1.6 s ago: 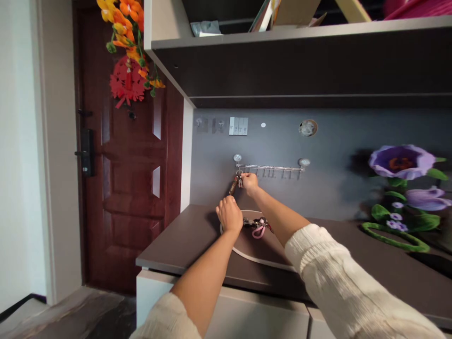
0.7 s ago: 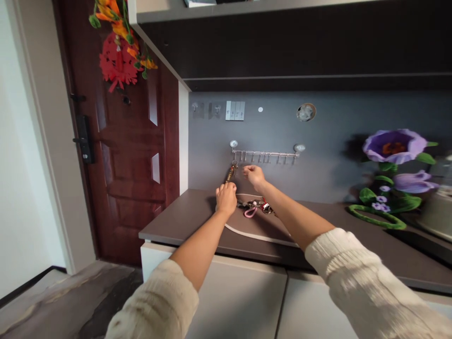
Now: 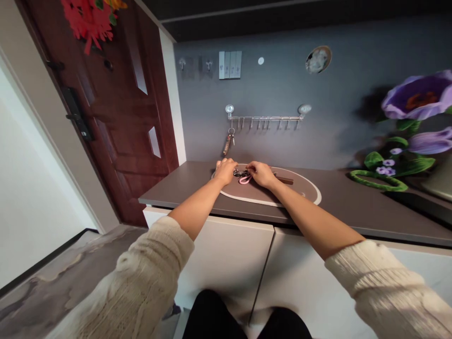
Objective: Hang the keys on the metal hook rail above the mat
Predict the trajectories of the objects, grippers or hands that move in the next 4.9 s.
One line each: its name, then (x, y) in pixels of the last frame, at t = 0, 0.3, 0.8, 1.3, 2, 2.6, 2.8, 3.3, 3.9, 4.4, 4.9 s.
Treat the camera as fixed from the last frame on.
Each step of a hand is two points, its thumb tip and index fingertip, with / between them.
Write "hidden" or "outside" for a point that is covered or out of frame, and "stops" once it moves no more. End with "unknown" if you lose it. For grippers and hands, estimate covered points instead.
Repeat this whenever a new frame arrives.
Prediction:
small silver key on ring: (237, 172) (237, 172) (236, 174) (238, 165) (243, 165) (248, 164) (250, 156) (244, 134) (236, 136) stops
left hand: (233, 168)/(238, 168) (233, 170)/(236, 172) (235, 168)/(236, 169) (237, 162)/(239, 162) (241, 161)/(242, 161) (234, 161)/(233, 162) (232, 164)/(232, 166) stops
right hand: (249, 169)/(245, 169) (248, 171)/(244, 171) (249, 171)/(244, 172) (247, 170)/(244, 171) (245, 164)/(244, 166) (250, 161)/(250, 163) (253, 154)/(253, 156) (246, 131)/(247, 131) (241, 131)/(241, 129) (241, 136)/(240, 134) (242, 141)/(242, 138)

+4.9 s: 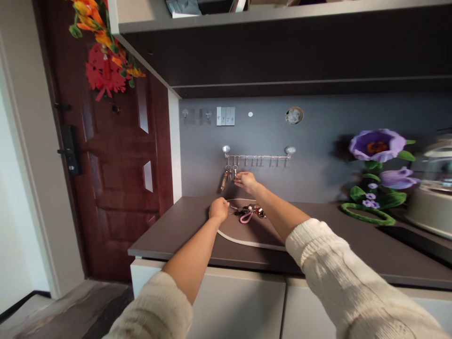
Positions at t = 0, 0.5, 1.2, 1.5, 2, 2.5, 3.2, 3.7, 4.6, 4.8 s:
black-headed key: hidden (240, 211) (240, 211) (241, 210) (242, 206) (242, 201) (242, 200) (242, 200) (242, 183) (241, 173)
left hand: (228, 204)/(228, 206) (235, 209)/(237, 209) (238, 211)/(239, 210) (239, 209)/(239, 210) (239, 203)/(239, 204) (241, 199)/(240, 200) (240, 198)/(238, 198) (241, 198)/(239, 198) (233, 204)/(236, 206) (231, 205)/(234, 207)
right hand: (237, 177)/(238, 174) (248, 192)/(246, 190) (249, 207)/(245, 207) (249, 207)/(244, 206) (248, 206)/(244, 204) (245, 200)/(244, 196) (244, 202)/(243, 199) (244, 200)/(242, 200) (244, 179)/(243, 180) (243, 169)/(241, 170)

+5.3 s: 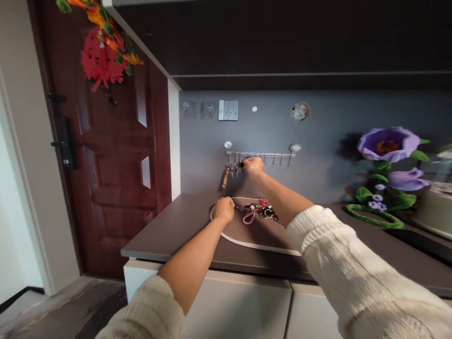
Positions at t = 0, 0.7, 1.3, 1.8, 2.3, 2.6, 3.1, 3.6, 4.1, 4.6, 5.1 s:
left hand: (232, 206)/(235, 208) (232, 205)/(234, 207) (229, 205)/(232, 206) (231, 205)/(234, 207) (241, 208)/(243, 207) (242, 209)/(244, 208) (241, 206)/(241, 208) (240, 200)/(241, 202) (239, 195)/(241, 197) (239, 193)/(240, 194) (242, 195)/(242, 197)

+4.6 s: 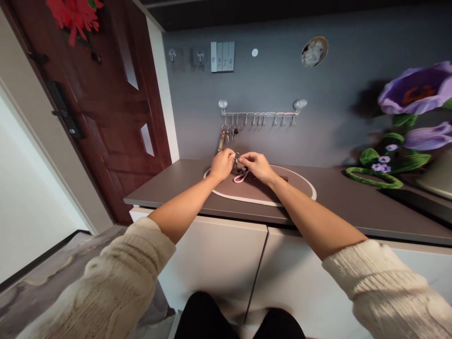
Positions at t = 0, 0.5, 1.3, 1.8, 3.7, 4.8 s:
bunch of silver keys: (237, 162) (239, 162) (247, 146) (246, 128) (245, 134) (245, 134)
keys with pink loop strap: (239, 178) (239, 178) (239, 178) (239, 178) (239, 178) (247, 172)
left hand: (233, 154)/(234, 156) (236, 156)/(237, 159) (234, 163)/(235, 166) (235, 164)/(236, 168) (238, 166)/(239, 169) (248, 176)/(244, 177)
right hand: (239, 159)/(239, 160) (240, 157)/(243, 159) (248, 141)/(252, 143) (250, 123)/(251, 122) unknown

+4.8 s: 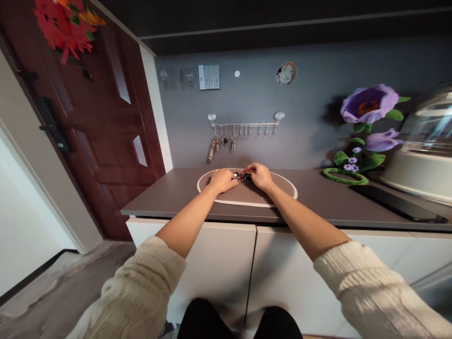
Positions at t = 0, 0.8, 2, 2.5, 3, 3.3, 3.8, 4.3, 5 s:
keys with pink loop strap: (236, 177) (233, 176) (234, 169) (237, 168) (238, 170) (238, 173) (237, 158) (238, 142) (238, 144)
left hand: (238, 181)/(234, 182) (230, 171)/(228, 173) (229, 163)/(230, 165) (228, 163)/(229, 166) (233, 169)/(232, 172) (235, 170)/(234, 174) (228, 166)/(229, 171) stops
right hand: (252, 171)/(246, 170) (249, 172)/(243, 172) (240, 169)/(241, 168) (245, 162)/(245, 164) (247, 160)/(247, 162) (247, 160)/(246, 161) (245, 145)/(244, 147) (247, 132)/(244, 133) (246, 133)/(244, 134)

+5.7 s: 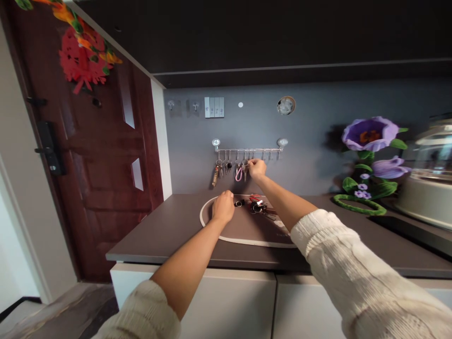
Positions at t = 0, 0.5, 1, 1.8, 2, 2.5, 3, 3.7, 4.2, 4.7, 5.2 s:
black-headed keys on ring: (239, 203) (239, 203) (239, 203) (239, 203) (241, 204) (241, 201) (243, 197) (244, 196) (250, 192) (254, 174) (251, 164)
left hand: (231, 194)/(232, 199) (231, 195)/(232, 200) (227, 197)/(229, 197) (237, 203)/(238, 204) (237, 202)/(238, 203) (238, 195)/(240, 195) (242, 192)/(242, 191) (244, 192)/(243, 191) (244, 193)/(244, 195) (245, 199)/(246, 203) (244, 200)/(245, 203)
right hand: (249, 162)/(246, 163) (250, 167)/(248, 165) (250, 184)/(248, 181) (250, 200)/(244, 198) (250, 199)/(245, 197) (248, 198)/(245, 197) (245, 193)/(243, 193) (246, 191)/(244, 192) (252, 186)/(251, 188) (255, 166)/(255, 168) (254, 159)/(252, 159)

